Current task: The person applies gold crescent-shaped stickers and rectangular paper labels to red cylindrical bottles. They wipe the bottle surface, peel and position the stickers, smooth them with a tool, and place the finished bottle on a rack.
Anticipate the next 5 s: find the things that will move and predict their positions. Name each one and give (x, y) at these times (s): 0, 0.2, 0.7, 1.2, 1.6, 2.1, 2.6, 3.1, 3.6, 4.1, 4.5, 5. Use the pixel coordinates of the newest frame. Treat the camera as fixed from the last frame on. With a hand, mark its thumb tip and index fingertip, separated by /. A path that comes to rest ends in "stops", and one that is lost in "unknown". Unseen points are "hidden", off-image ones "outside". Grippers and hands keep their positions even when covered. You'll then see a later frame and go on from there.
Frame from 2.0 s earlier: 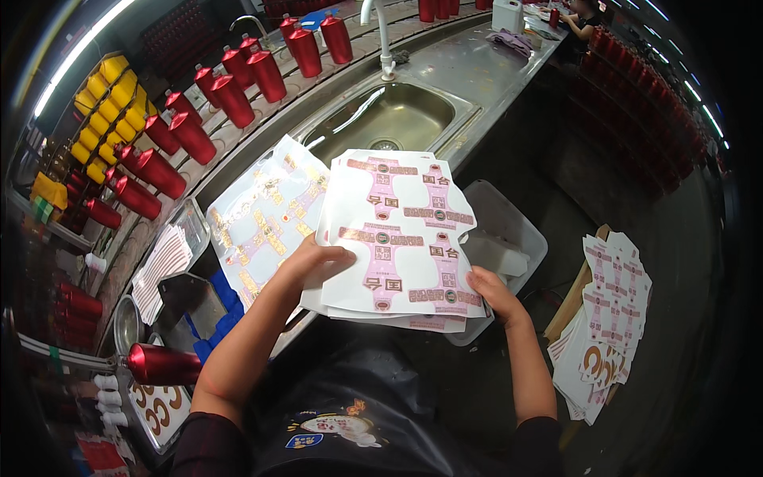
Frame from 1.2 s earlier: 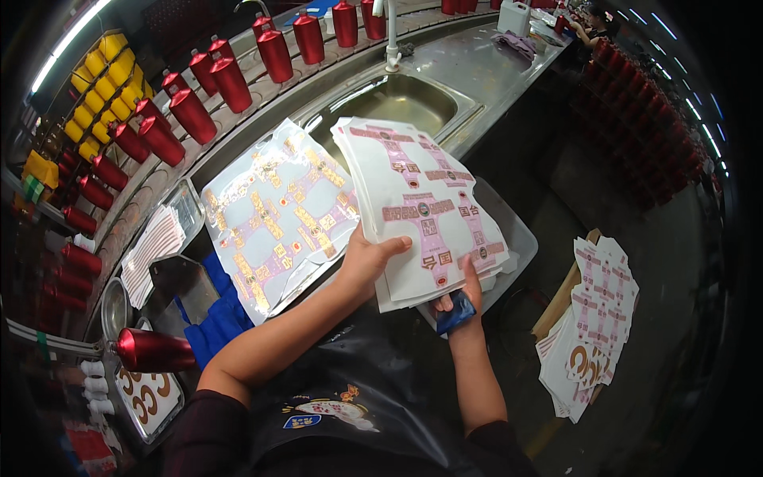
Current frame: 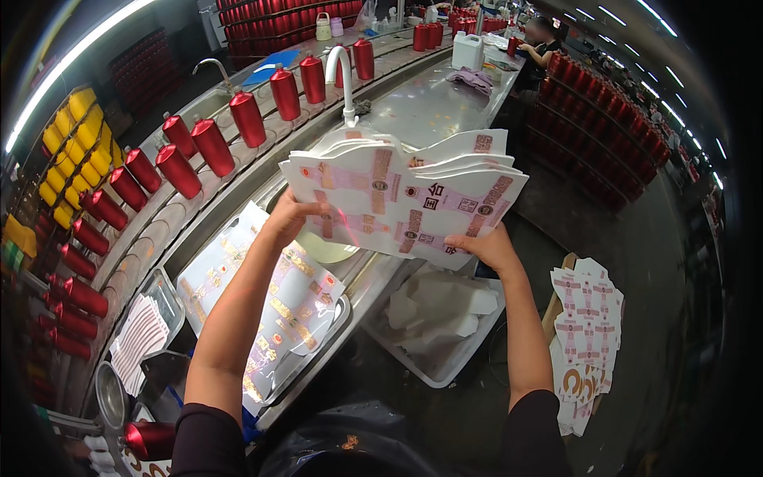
stack of pink-printed label sheets: (403, 200) (404, 198) (400, 202) (402, 199) (407, 194) (343, 202) (347, 195) (341, 203) (344, 199) (339, 197) (330, 204) (330, 204)
dark blue squeegee: hidden hidden hidden (523, 236) (497, 248) (474, 258) (465, 319) (401, 250) (396, 220) (388, 216) (334, 283) (292, 307)
left hand: (328, 209)/(326, 193) (333, 212)/(332, 197) (330, 209)/(329, 193) (334, 208)/(333, 197) (337, 215)/(338, 207) (312, 212)/(312, 212) (324, 213)/(303, 215) (264, 268)/(244, 236) (142, 426)/(125, 397) outside/(103, 465) (150, 459)/(120, 437) (183, 444)/(140, 427)
right hand: (447, 240)/(454, 221) (451, 233)/(456, 221) (485, 199)/(482, 146) (496, 205)/(495, 164) (469, 222)/(468, 214) (448, 215)/(461, 192) (437, 279)/(441, 255) (379, 227)/(392, 211) (376, 213)/(387, 198) (361, 203)/(372, 186) (304, 247)/(299, 258) (184, 411)/(173, 391)

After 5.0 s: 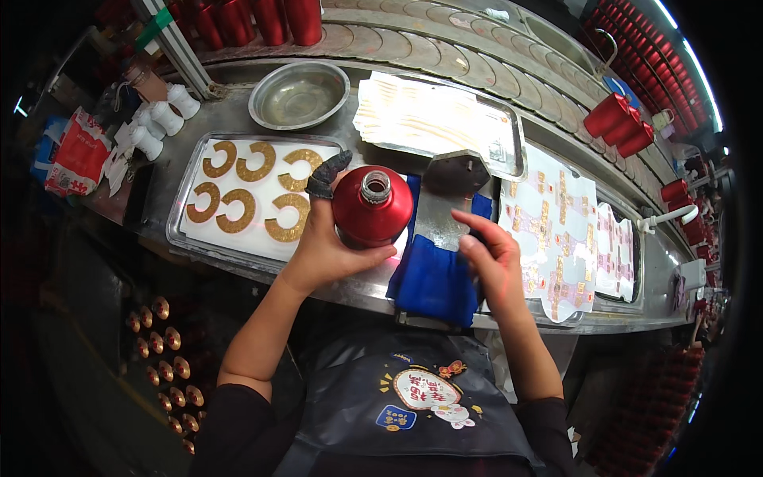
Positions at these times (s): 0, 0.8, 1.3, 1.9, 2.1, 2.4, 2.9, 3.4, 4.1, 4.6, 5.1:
gold crescent sticker: (219, 159) (219, 159) (219, 159) (215, 167) (212, 165) (206, 163) (321, 265) (391, 221) stops
dark blue squeegee: (574, 283) (540, 246) (546, 286) (526, 273) (520, 275) (490, 281) (380, 347) (446, 266) hidden hidden hidden
left hand: (390, 254)/(348, 173) (367, 274)/(313, 170) (295, 225)/(264, 186) (204, 171)/(186, 170) (199, 165)/(188, 167) (195, 159)/(186, 166) (290, 251)/(270, 204) (363, 232)/(339, 206) (362, 214)/(348, 170) (364, 223)/(346, 167) (372, 222)/(356, 170)
right hand: (461, 245)/(460, 211) (550, 232)/(541, 215) (545, 241)/(537, 248) (522, 229)/(515, 234) (513, 228)/(506, 234) (482, 256)/(475, 257) (341, 304)/(325, 279) (423, 215)/(417, 185) (407, 221)/(419, 170) (398, 230)/(405, 176) (397, 227)/(404, 173)

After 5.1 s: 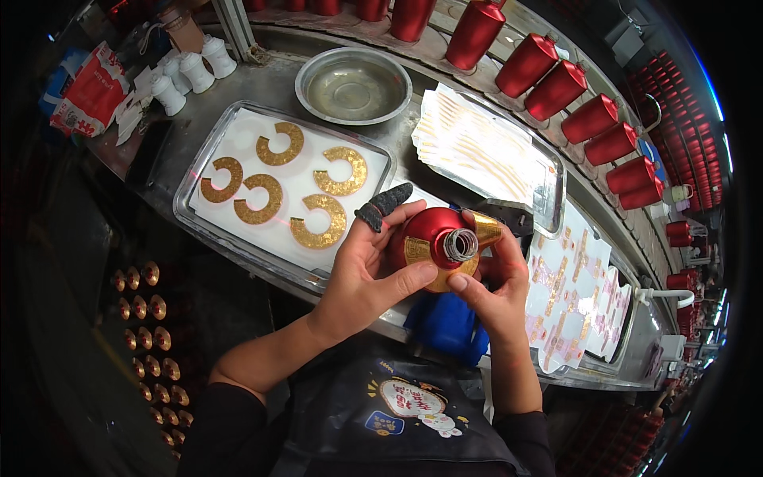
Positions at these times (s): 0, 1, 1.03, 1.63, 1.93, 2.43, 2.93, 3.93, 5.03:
red cylindrical bottle: (435, 244) (437, 245) (438, 246) (437, 246) (436, 246) (434, 247) (436, 250) (439, 270) (440, 267)
gold crescent sticker: (446, 271) (454, 272) (455, 273) (454, 273) (449, 272) (454, 276) (449, 272) (456, 294) (457, 291)
left hand: (429, 269)/(419, 202) (429, 264)/(417, 199) (430, 265)/(418, 199) (434, 265)/(419, 199) (428, 283)/(393, 195) (426, 309)/(411, 254) (446, 304)/(444, 268) (413, 337)/(436, 223) (417, 282)/(414, 217)
right hand: (448, 276)/(465, 217) (458, 267)/(461, 216) (461, 265)/(461, 217) (452, 265)/(458, 215) (448, 269)/(457, 213) (446, 263)/(458, 218) (463, 232)/(453, 202) (453, 268)/(455, 235) (453, 291)/(468, 226)

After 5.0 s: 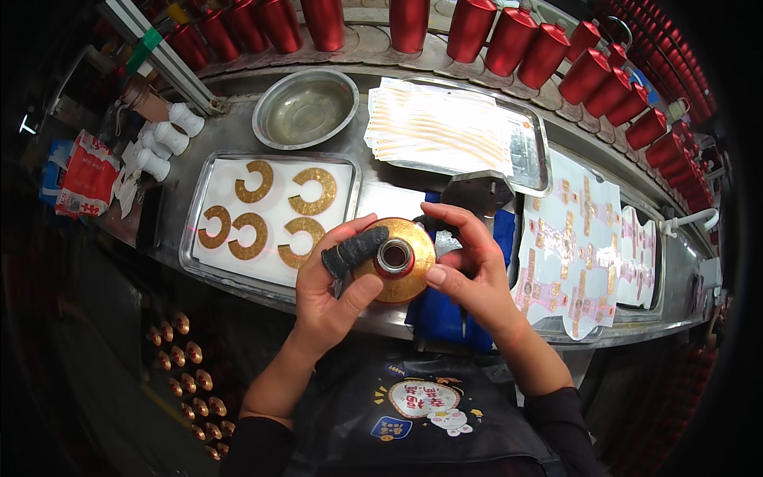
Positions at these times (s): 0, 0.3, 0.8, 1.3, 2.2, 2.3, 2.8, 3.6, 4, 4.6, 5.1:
dark blue squeegee: hidden (451, 305) (456, 301) (455, 289) (467, 299) (466, 300) (470, 296) (476, 289) (465, 262) (463, 261) (484, 282)
left hand: (377, 281)/(364, 219) (379, 304)/(342, 240) (369, 278)/(370, 227) (385, 288)/(377, 229) (399, 287)/(384, 221) (404, 288)/(386, 218) (385, 276)/(380, 213) (360, 257)/(367, 209) (361, 260)/(369, 212) (363, 235)/(376, 210) (396, 293)/(373, 215)
right hand: (421, 281)/(430, 211) (410, 306)/(427, 244) (412, 304)/(428, 237) (408, 299)/(421, 232) (417, 256)/(409, 223) (413, 254)/(407, 223) (414, 274)/(414, 224) (431, 238)/(412, 222) (402, 222)/(407, 219) (395, 215)/(406, 222) (427, 245)/(416, 224)

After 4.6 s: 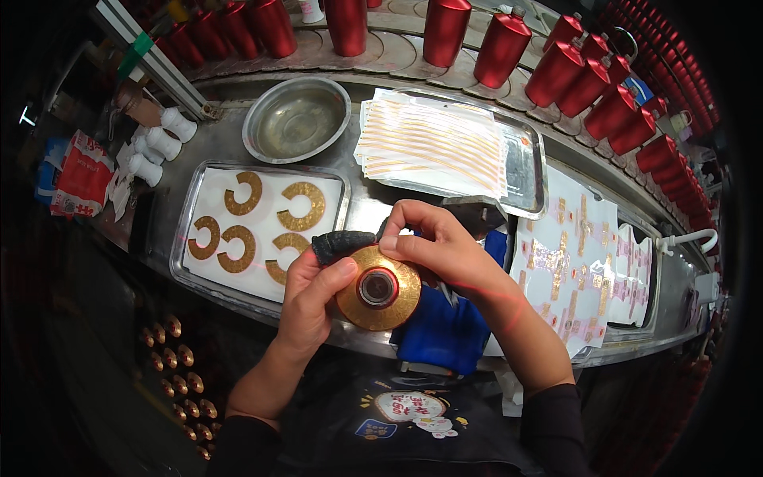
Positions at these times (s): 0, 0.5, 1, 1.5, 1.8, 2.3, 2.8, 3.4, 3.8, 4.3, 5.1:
red cylindrical bottle: (377, 289) (376, 288) (376, 286) (374, 286) (377, 285) (378, 287) (379, 288) (384, 283) (386, 280) (391, 282) (394, 284)
gold crescent sticker: (378, 316) (389, 312) (391, 308) (389, 307) (389, 307) (395, 306) (395, 310) (388, 306) (393, 302) (385, 302) (388, 299)
dark blue squeegee: (447, 292) (468, 313) (457, 321) (456, 322) (468, 267) (445, 273) (422, 251) (409, 336) (391, 351) (402, 319) (408, 316)
left hand: (347, 262)/(361, 236) (377, 323)/(358, 241) (379, 318)/(367, 252) (380, 319)/(367, 250) (380, 318)/(370, 251) (377, 311)/(371, 250) (376, 320)/(364, 242) (384, 328)/(371, 242) (395, 321)/(381, 250) (411, 314)/(378, 264) (402, 324)/(393, 248)
right hand: (380, 244)/(391, 249) (411, 276)/(401, 251) (403, 281)/(393, 252) (399, 282)/(394, 252) (480, 201)/(452, 213) (437, 264)/(442, 238) (410, 244)/(410, 217) (420, 360)/(402, 353) (410, 354)/(393, 350) (408, 349)/(389, 343) (423, 322)/(407, 327)

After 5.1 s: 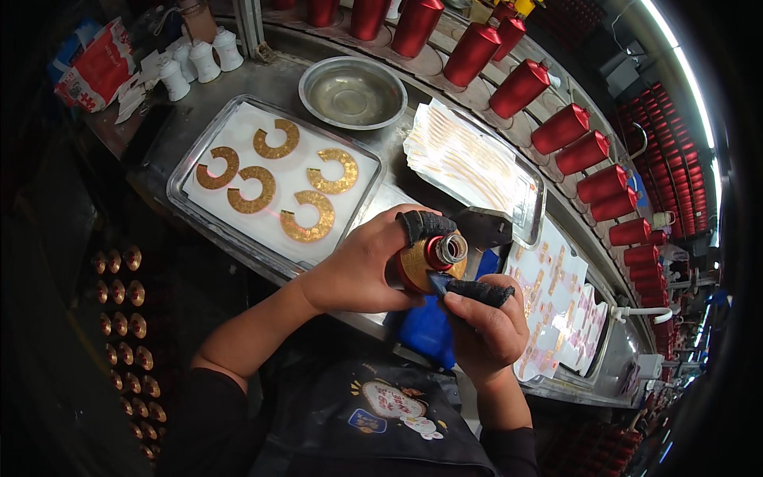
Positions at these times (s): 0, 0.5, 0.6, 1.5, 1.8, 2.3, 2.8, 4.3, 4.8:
red cylindrical bottle: (429, 260) (433, 265) (432, 265) (431, 263) (424, 259) (410, 267) (407, 259) (417, 264) (421, 257)
gold crescent sticker: (420, 272) (421, 279) (421, 277) (418, 280) (414, 276) (402, 288) (398, 281) (412, 289) (421, 281)
dark blue squeegee: (446, 286) (442, 293) (439, 293) (440, 293) (433, 293) (480, 269) (479, 229) (464, 215) (459, 287)
left hand: (421, 300)/(442, 226) (434, 295)/(441, 231) (436, 306)/(444, 235) (435, 296)/(426, 241) (436, 296)/(421, 238) (419, 301)/(419, 241) (399, 310)/(408, 210) (402, 312)/(422, 219) (413, 306)/(424, 237)
right hand: (450, 298)/(452, 292) (442, 307)/(444, 299) (442, 307)/(443, 296) (436, 318)/(434, 300) (439, 324)/(443, 302) (469, 262)/(483, 248) (466, 217)/(478, 205) (448, 220)/(449, 201) (452, 309)/(460, 306)

